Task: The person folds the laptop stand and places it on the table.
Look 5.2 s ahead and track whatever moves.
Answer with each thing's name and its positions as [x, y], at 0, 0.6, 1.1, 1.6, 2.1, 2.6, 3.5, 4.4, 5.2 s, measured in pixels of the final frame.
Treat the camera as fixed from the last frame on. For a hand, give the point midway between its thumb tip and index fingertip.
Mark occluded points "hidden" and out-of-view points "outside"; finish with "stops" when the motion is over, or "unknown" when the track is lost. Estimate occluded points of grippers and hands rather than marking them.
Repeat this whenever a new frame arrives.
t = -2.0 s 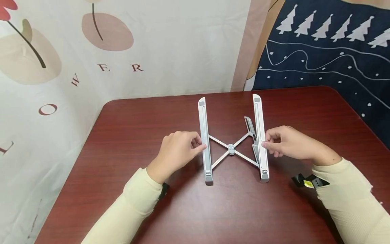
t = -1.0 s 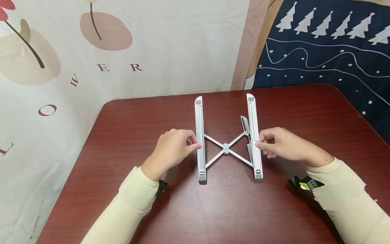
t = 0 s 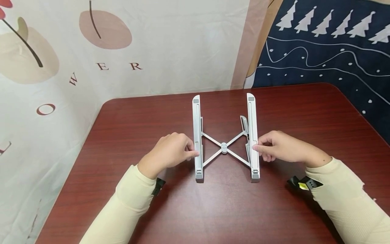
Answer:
left hand: [189, 157] [189, 166] [190, 166] [191, 166] [191, 166] stops
right hand: [253, 155] [253, 164] [252, 163] [251, 163] [250, 163] [249, 163] [249, 163] [247, 163] [244, 163]

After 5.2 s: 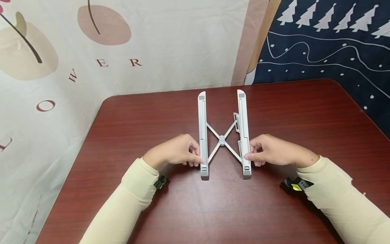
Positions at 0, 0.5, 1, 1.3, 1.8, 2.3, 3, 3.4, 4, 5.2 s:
left hand: [195, 163] [196, 164] [198, 166] [198, 166] [200, 167] [201, 168] [203, 169] [204, 170] stops
right hand: [245, 160] [243, 160] [241, 162] [242, 162] [241, 162] [241, 163] [239, 165] [238, 165] [237, 166] [234, 167]

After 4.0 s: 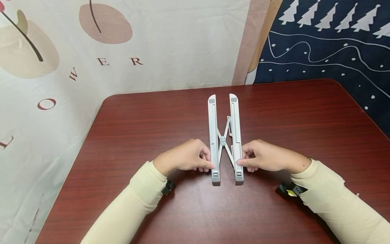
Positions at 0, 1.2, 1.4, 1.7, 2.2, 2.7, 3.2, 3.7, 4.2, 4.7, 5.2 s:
right hand: [237, 165] [235, 166] [235, 167] [233, 167] [232, 168] [231, 169] [230, 169] [229, 170] [228, 170] [228, 170] [229, 142]

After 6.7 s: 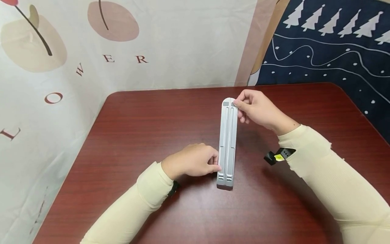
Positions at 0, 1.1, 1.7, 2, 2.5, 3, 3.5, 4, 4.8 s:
silver folding laptop stand: [227, 144] [225, 141] [220, 138] [220, 138] [220, 138] [220, 138] [220, 134] stops
left hand: [211, 170] [206, 164] [200, 158] [199, 156] [203, 158] [205, 158] [200, 152] [198, 146] [198, 146]
right hand: [229, 105] [232, 104] [233, 103] [234, 103] [234, 102] [234, 103] [238, 102] [239, 101] [239, 110]

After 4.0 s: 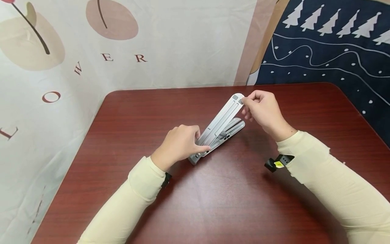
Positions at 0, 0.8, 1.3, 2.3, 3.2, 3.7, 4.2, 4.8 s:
left hand: [198, 146] [197, 145] [197, 145] [197, 145] [195, 141] [195, 138] [194, 135] [193, 129]
right hand: [238, 101] [238, 110] [233, 123] [235, 126] [241, 134] [243, 139] [244, 142] [243, 145]

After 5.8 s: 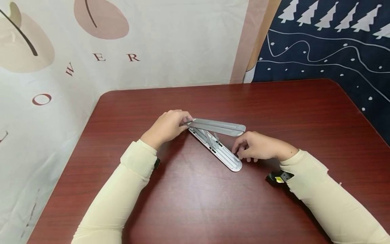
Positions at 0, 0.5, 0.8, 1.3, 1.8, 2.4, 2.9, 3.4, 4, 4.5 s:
silver folding laptop stand: [215, 136] [215, 139] [215, 141] [216, 143] [214, 145] [214, 147] stops
left hand: [184, 125] [187, 123] [189, 122] [194, 122] [195, 122] [197, 122] [197, 122] [197, 124] [191, 127] [194, 134]
right hand: [232, 155] [229, 159] [228, 162] [225, 164] [223, 167] [220, 170] [217, 171] [217, 171] [222, 149] [218, 134]

